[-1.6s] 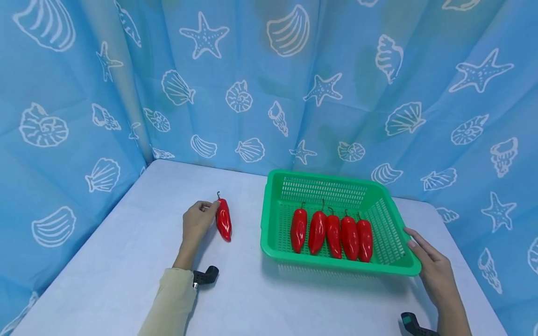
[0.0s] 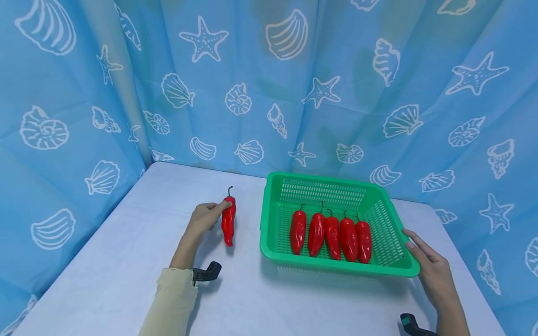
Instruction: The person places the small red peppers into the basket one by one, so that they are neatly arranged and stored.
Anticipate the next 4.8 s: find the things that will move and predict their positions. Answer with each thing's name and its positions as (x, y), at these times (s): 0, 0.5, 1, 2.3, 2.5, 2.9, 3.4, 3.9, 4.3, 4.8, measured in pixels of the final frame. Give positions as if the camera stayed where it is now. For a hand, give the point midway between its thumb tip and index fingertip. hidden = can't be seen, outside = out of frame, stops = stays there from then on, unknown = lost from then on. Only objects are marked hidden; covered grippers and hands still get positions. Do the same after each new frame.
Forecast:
small red pepper: (229, 220) (234, 216) (247, 216) (286, 209) (289, 210) (290, 215) (290, 219) (287, 224) (282, 231) (282, 232)
left hand: (229, 205) (238, 203) (253, 203) (288, 196) (291, 196) (295, 200) (298, 204) (297, 208) (294, 214) (300, 213)

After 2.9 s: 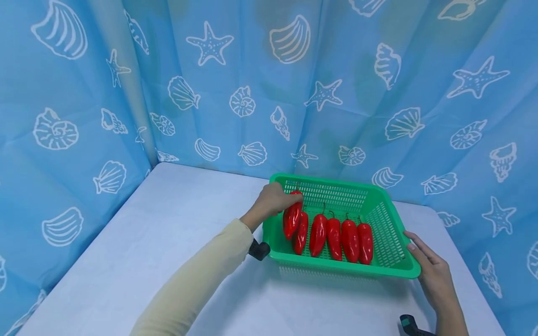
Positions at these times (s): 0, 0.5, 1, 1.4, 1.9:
small red pepper: (293, 216) (292, 219) (289, 224) (285, 232) (284, 233)
left hand: (297, 201) (300, 204) (299, 209) (296, 215) (302, 213)

